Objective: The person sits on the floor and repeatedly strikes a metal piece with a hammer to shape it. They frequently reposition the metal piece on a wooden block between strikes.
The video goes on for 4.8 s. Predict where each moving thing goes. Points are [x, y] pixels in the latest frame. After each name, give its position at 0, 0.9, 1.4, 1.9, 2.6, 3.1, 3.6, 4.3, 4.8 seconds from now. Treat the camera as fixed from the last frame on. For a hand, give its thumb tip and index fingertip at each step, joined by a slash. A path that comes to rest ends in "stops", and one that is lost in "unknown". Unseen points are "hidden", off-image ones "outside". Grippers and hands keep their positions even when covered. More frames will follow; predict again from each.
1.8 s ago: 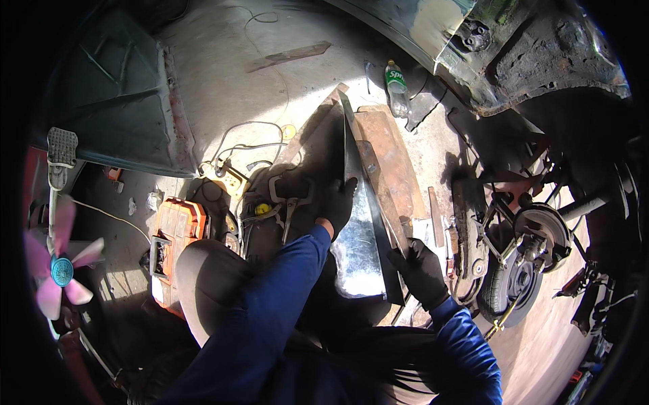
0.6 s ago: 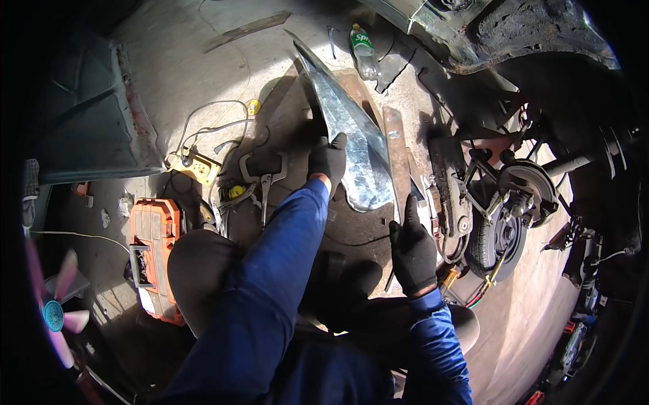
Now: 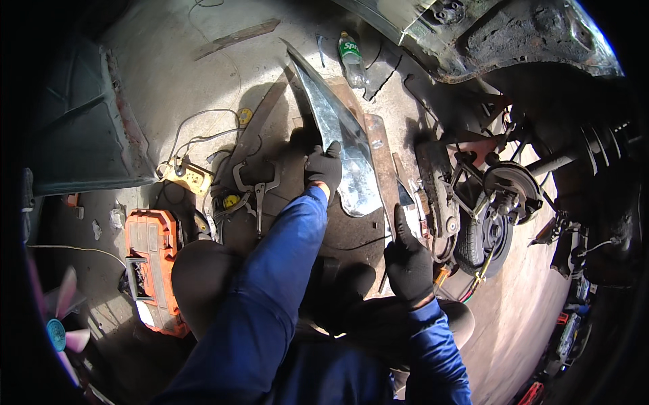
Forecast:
shiny bent sheet metal panel: [345, 142] [341, 141] [340, 141] [350, 159] [356, 167] [356, 164] [365, 173] [365, 181] [354, 162]
rusty flat steel striking bar: [385, 180] [564, 174] [422, 201] [402, 189] [441, 117] [399, 187] [403, 180] [472, 98] [372, 177]
left hand: [334, 142]/[323, 150] [327, 130]/[315, 140] [327, 129]/[315, 139] [341, 154]/[325, 161] [348, 164]/[331, 170] [350, 169]/[338, 172] [360, 184]/[351, 188] [359, 189]/[351, 199] [360, 204]/[355, 197]
right hand: [390, 247]/[396, 206] [498, 246]/[519, 230] [399, 263]/[412, 239] [397, 235]/[409, 213] [418, 208]/[442, 178] [386, 249]/[400, 223] [397, 237]/[413, 209] [415, 207]/[442, 180] [367, 233]/[379, 206]

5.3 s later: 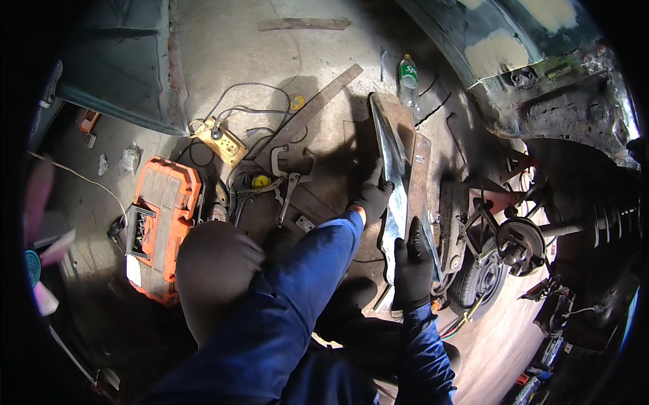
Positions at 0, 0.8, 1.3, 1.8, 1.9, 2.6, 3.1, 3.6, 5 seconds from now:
shiny bent sheet metal panel: [396, 187] [399, 192] [393, 185] [339, 188] [332, 176] [338, 173] [332, 130] [311, 149] [335, 166]
rusty flat steel striking bar: [418, 190] [429, 169] [416, 166] [449, 226] [438, 230] [395, 237] [396, 236] [395, 236] [423, 247]
left hand: [386, 183]/[379, 158] [392, 185]/[389, 169] [390, 189]/[390, 175] [327, 159]/[332, 155] [325, 144]/[344, 136] [348, 136]/[376, 127] [356, 80]/[374, 84] [340, 78]/[369, 91] [297, 136]/[298, 115]
right hand: [399, 241]/[417, 219] [414, 222]/[428, 198] [402, 226]/[421, 204] [426, 276]/[432, 269] [418, 271]/[419, 270] [385, 271]/[390, 270] [386, 271]/[389, 271] [387, 272]/[390, 271] [407, 268]/[402, 267]

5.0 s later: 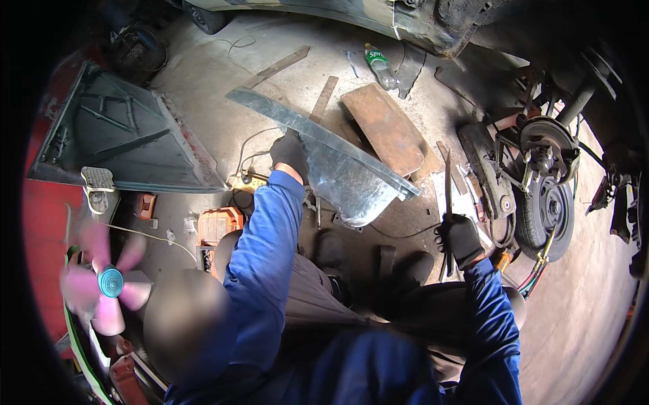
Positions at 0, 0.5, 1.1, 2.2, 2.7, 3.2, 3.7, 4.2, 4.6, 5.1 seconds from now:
shiny bent sheet metal panel: [340, 162] [369, 181] [378, 173] [322, 131] [310, 140] [304, 131] [307, 125] [305, 131] [312, 128] [312, 130]
rusty flat steel striking bar: [448, 197] [437, 181] [438, 167] [364, 200] [419, 172] [428, 183] [421, 156] [356, 88] [360, 24] [346, 40]
left hand: [298, 154]/[291, 138] [323, 159]/[324, 161] [327, 148]/[331, 156] [314, 106]/[323, 105] [311, 139]/[299, 139] [304, 127]/[301, 128] [303, 117]/[297, 133] [310, 118]/[303, 136] stops
right hand: [441, 223]/[437, 224] [424, 213]/[424, 199] [433, 204]/[430, 200] [401, 254]/[403, 221] [429, 236]/[439, 203] [433, 237]/[443, 212] [435, 203]/[439, 169] [380, 115]/[374, 96] [378, 81]/[371, 54] [376, 93]/[366, 65]

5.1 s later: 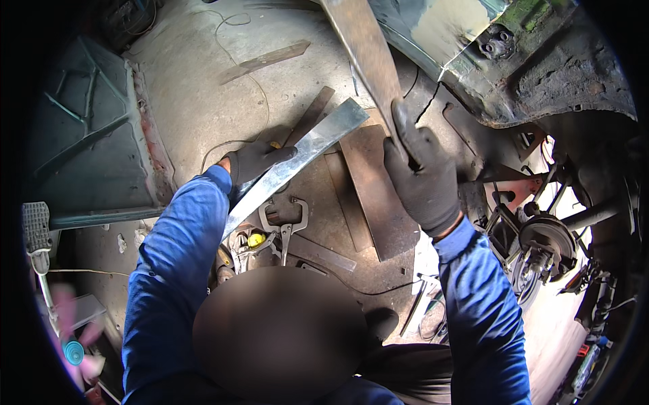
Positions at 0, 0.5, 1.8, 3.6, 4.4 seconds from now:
shiny bent sheet metal panel: [292, 165] [292, 170] [173, 132] [473, 288] [411, 255]
rusty flat steel striking bar: [373, 66] [359, 136] [386, 281] [392, 295] [392, 295]
left hand: [293, 156]/[278, 165] [299, 156]/[282, 165] [142, 123]/[214, 125] [415, 308]/[411, 284] [393, 261]/[397, 255]
right hand: [393, 156]/[393, 115] [387, 201]/[379, 164] [366, 299]/[379, 284] [560, 263]/[548, 249] [455, 245]/[444, 229]

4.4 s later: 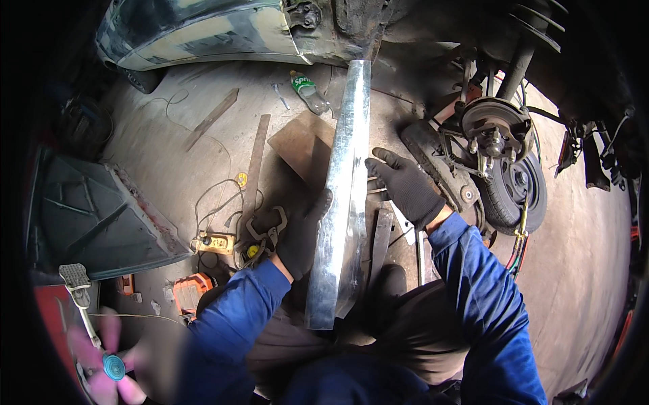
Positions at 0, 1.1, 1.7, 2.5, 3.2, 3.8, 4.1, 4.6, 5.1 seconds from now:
shiny bent sheet metal panel: [343, 192] [326, 181] [306, 155] [308, 177] [308, 183] [282, 158] [291, 164] [295, 198] [318, 176]
left hand: [324, 200]/[335, 199] [305, 194]/[301, 196] [257, 140]/[247, 123] [303, 184]/[313, 188] [307, 198]/[304, 198] [258, 171]/[255, 171] [241, 156]/[224, 129] [263, 220]/[265, 201] [275, 214]/[264, 199]
right hand: [367, 164]/[364, 161] [381, 177]/[385, 122] [365, 212]/[376, 203] [332, 215]/[341, 209] [349, 206]/[354, 212] [350, 206]/[355, 185] [366, 198]/[369, 170] [374, 195]/[367, 162] [378, 167]/[387, 131]

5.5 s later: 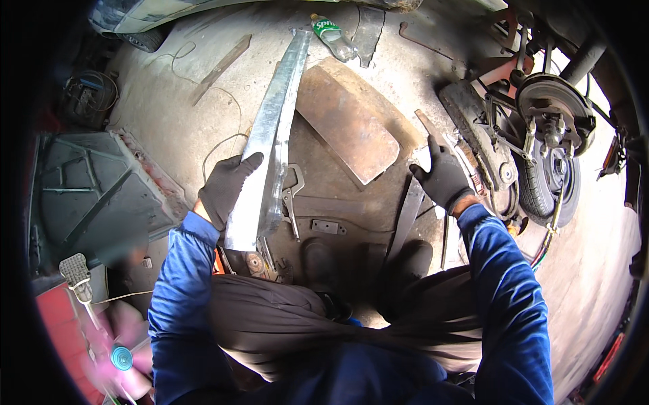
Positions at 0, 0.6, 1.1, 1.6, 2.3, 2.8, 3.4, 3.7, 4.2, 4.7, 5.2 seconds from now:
shiny bent sheet metal panel: [269, 142] [278, 146] [276, 149] [268, 141] [251, 118] [251, 120] [211, 139] [219, 151] [275, 177] [344, 188] [373, 175]
rusty flat steel striking bar: [407, 216] [410, 209] [409, 215] [408, 210] [406, 210] [414, 208] [411, 206] [400, 231] [399, 245] [398, 275] [398, 275]
left hand: [262, 157]/[264, 166] [265, 176]/[259, 180] [264, 176]/[259, 182] [254, 168]/[253, 183] [232, 166]/[217, 174] [226, 165]/[214, 175] [191, 158]/[208, 173] [203, 163]/[230, 168] [259, 163]/[284, 154] [290, 170]/[305, 182] [256, 191]/[250, 152]
right hand: [415, 168]/[433, 137] [394, 234]/[404, 240] [375, 246]/[379, 241] [398, 228]/[406, 233] [389, 233]/[405, 233] [398, 219]/[410, 222] [394, 227]/[399, 227] [388, 199]/[400, 192] [320, 263]/[319, 204] [413, 177]/[401, 175] [459, 173]/[458, 141]

